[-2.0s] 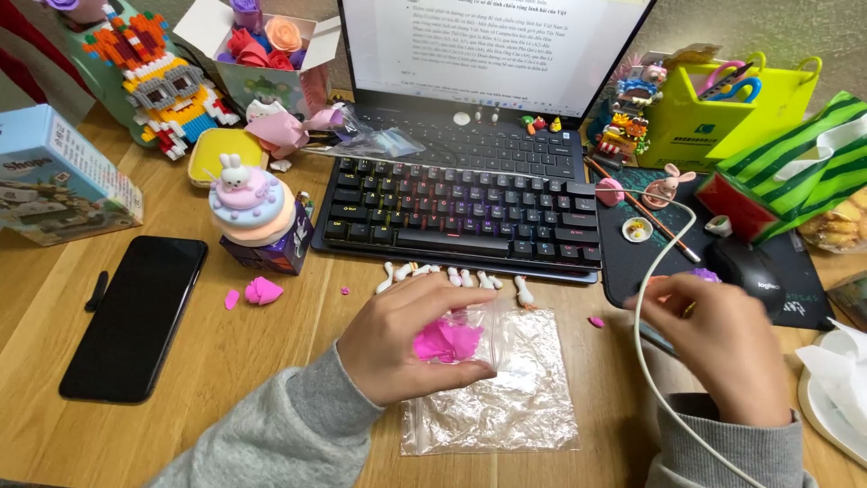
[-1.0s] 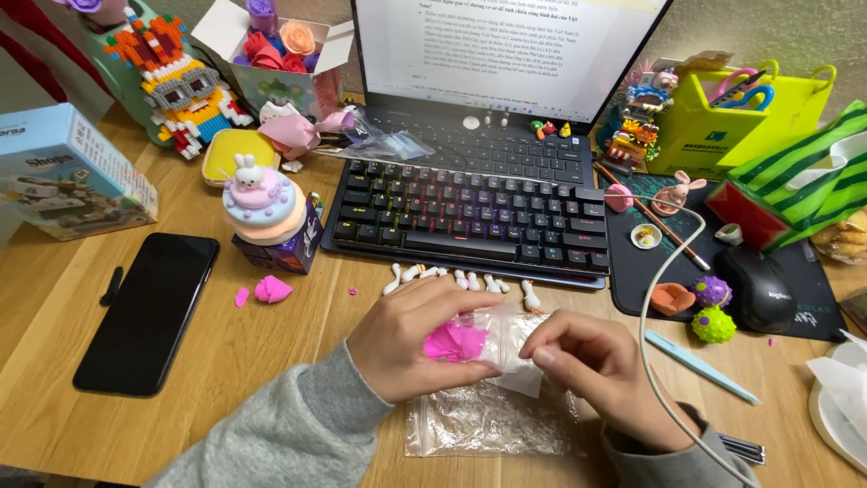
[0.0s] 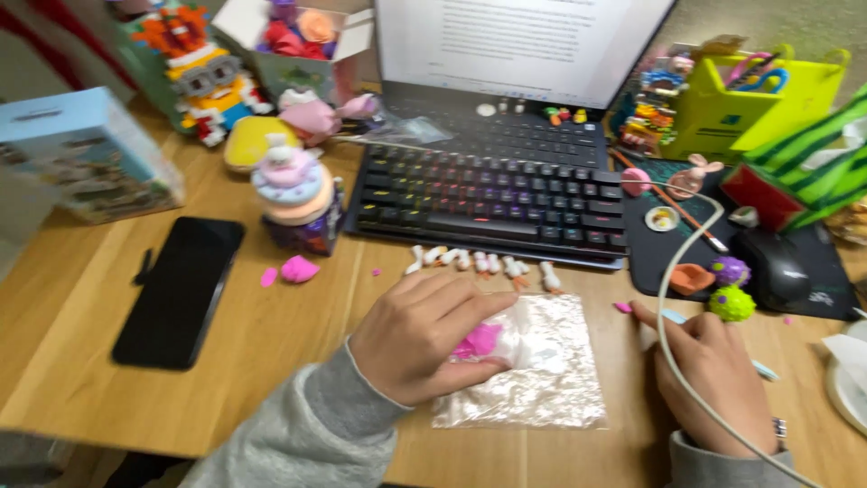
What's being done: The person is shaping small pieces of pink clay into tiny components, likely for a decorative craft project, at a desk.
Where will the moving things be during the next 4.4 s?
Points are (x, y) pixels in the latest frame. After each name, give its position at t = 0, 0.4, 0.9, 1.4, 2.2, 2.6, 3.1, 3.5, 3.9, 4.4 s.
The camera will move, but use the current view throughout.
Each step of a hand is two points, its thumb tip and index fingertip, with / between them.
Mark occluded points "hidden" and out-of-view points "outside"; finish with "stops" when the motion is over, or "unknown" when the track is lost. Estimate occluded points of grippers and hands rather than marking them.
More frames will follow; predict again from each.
small zip bag of pink clay: (482, 339) (273, 397) (245, 386) (250, 389) (250, 380) (252, 377) (268, 378) (276, 381) stops
tiny bit of pink clay: (377, 272) (377, 272) hidden hidden hidden (656, 365) (631, 373) (612, 379) (592, 385) (585, 397)
left hand: (510, 365)/(514, 299) (316, 413)/(279, 344) (278, 396)/(252, 337) (287, 396)/(254, 338) (287, 386)/(254, 334) (286, 385)/(255, 333) (301, 388)/(277, 334) (312, 391)/(286, 337) stops
right hand: (667, 348)/(634, 300) (507, 387)/(482, 335) (374, 279)/(381, 269) (383, 312)/(395, 312) (522, 328)/(514, 338) (681, 344)/(646, 375) (602, 370)/(595, 393) (599, 389)/(586, 386) (592, 394)/(603, 358) (575, 403)/(594, 373)

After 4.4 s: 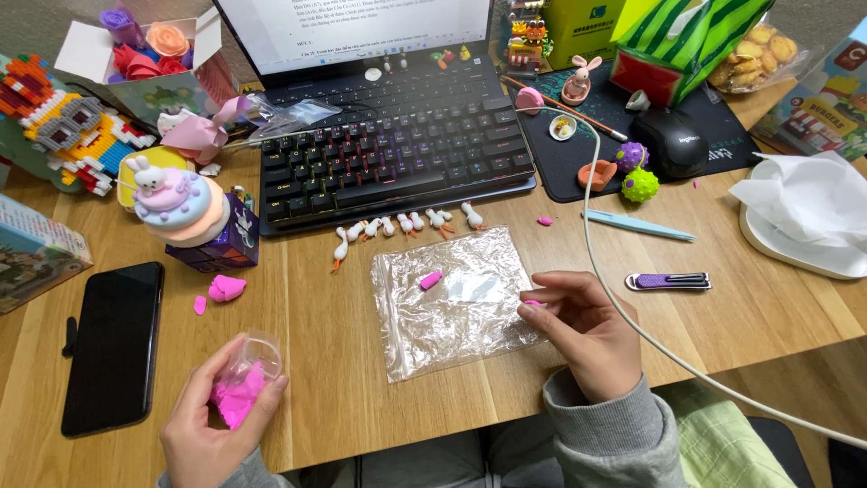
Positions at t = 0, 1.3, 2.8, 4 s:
small zip bag of pink clay: (244, 384) (251, 384) (283, 316) (279, 311)
tiny bit of pink clay: (534, 304) hidden (543, 283) (485, 320)
left hand: (283, 381)/(244, 341) (289, 385)/(247, 341) (318, 332)/(241, 284) (482, 325)/(483, 307)
right hand: (525, 312)/(535, 280) (543, 297)/(537, 278) (549, 292)/(541, 272) (504, 331)/(498, 278)

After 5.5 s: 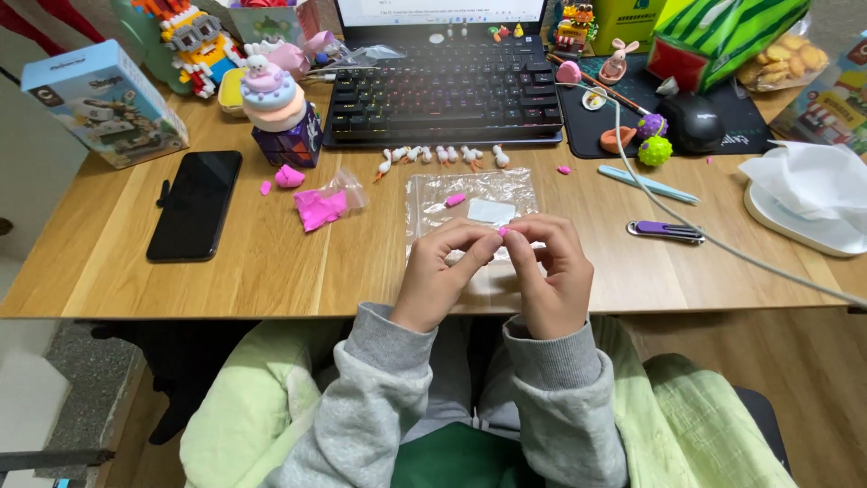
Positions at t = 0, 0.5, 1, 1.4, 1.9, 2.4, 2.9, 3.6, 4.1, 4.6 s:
tiny bit of pink clay: (504, 232) (522, 305) (505, 323) (500, 332) (497, 328) (497, 326) (498, 325) (496, 325) (494, 326) (484, 319)
left hand: (500, 235)/(510, 236) (525, 312)/(533, 312) (486, 333)/(492, 332) (498, 346)/(496, 317) (487, 334)/(490, 319) (484, 334)/(495, 320) (495, 339)/(495, 317) (476, 332)/(477, 333) (481, 339)/(495, 315) (479, 329)/(491, 309)
right hand: (510, 230)/(508, 223) (526, 308)/(529, 285) (510, 322)/(499, 319) (509, 322)/(496, 337) (508, 326)/(488, 335) (504, 325)/(501, 322) (517, 316)/(500, 323) (494, 329)/(481, 339) (500, 319)/(489, 326) (506, 319)/(483, 323)

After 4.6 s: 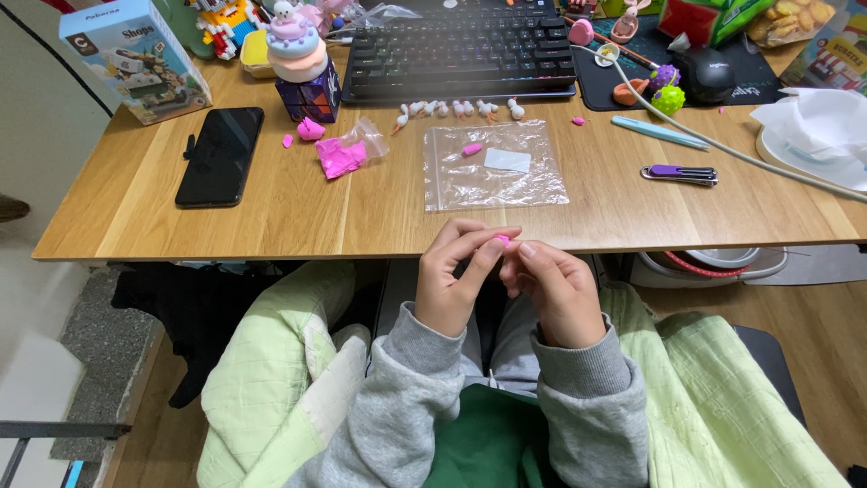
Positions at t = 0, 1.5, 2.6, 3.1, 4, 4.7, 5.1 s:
left hand: (502, 241)/(512, 224) (514, 255)/(500, 212) (507, 251)/(501, 220) (506, 249)/(501, 220) (511, 253)/(510, 231) (510, 252)/(510, 234) (506, 242)/(506, 223)
right hand: (525, 244)/(502, 251) (522, 245)/(519, 239) (593, 118)/(588, 114) (595, 129)/(598, 125) (576, 120)/(582, 121) (598, 113)/(595, 92) (583, 119)/(594, 116)

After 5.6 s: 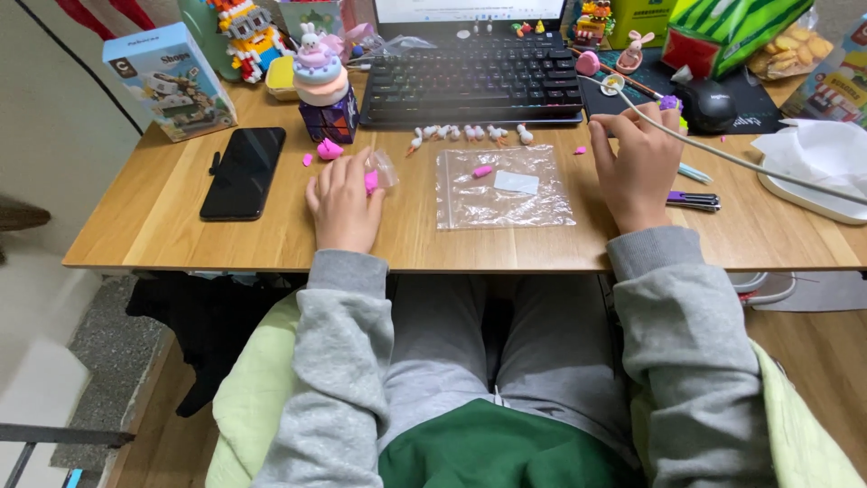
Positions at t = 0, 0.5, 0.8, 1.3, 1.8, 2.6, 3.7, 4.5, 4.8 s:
small zip bag of pink clay: (373, 176) (468, 228) (476, 243) (474, 250) (477, 252) (470, 246) (344, 182) stops
small lump of pink clay: hidden hidden hidden hidden (492, 252) (521, 235) (536, 221) (525, 168) (524, 214)
left hand: (381, 195)/(368, 151) (486, 249)/(477, 201) (497, 265)/(480, 208) (479, 264)/(463, 209) (479, 261)/(463, 216) (473, 254)/(453, 217) (345, 189)/(337, 170) (522, 173)/(525, 146) (521, 216)/(519, 200)
right hand: (599, 121)/(597, 121) (499, 224)/(491, 215) (518, 250)/(501, 235) (496, 259)/(490, 256) (484, 265)/(482, 244) (518, 239)/(520, 231) (541, 233)/(537, 214) (543, 167)/(516, 175) (533, 204)/(519, 214)

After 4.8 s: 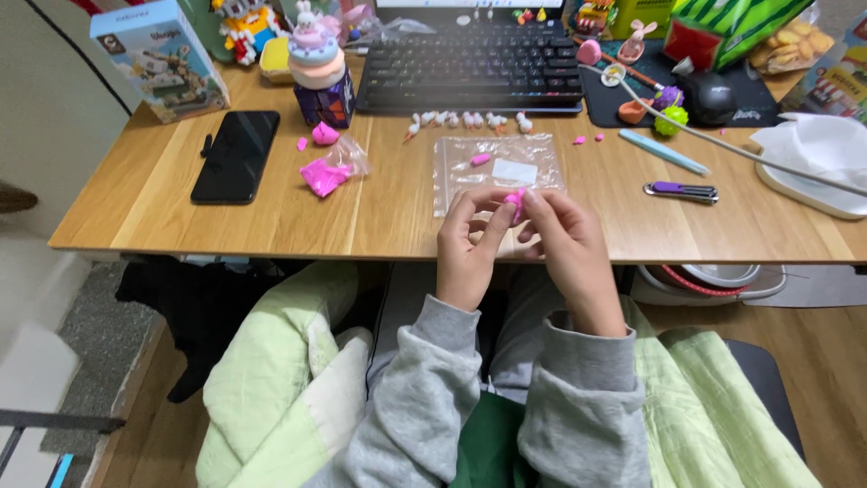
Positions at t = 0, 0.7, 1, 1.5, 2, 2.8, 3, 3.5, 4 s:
small lump of pink clay: (516, 202) (514, 224) (518, 218) (503, 215) (512, 229) (514, 219) (514, 218) (504, 216) (506, 219)
left hand: (513, 204)/(512, 188) (505, 217)/(509, 220) (525, 232)/(516, 192) (505, 217)/(512, 202) (504, 222)/(516, 209) (522, 236)/(515, 204) (512, 229)/(513, 209) stops
right hand: (526, 192)/(512, 203) (523, 217)/(518, 212) (531, 208)/(515, 216) (520, 219)/(510, 215) (524, 215)/(494, 233) (527, 211)/(499, 232) (533, 209)/(496, 237) (544, 210)/(507, 228) (545, 210)/(519, 243)

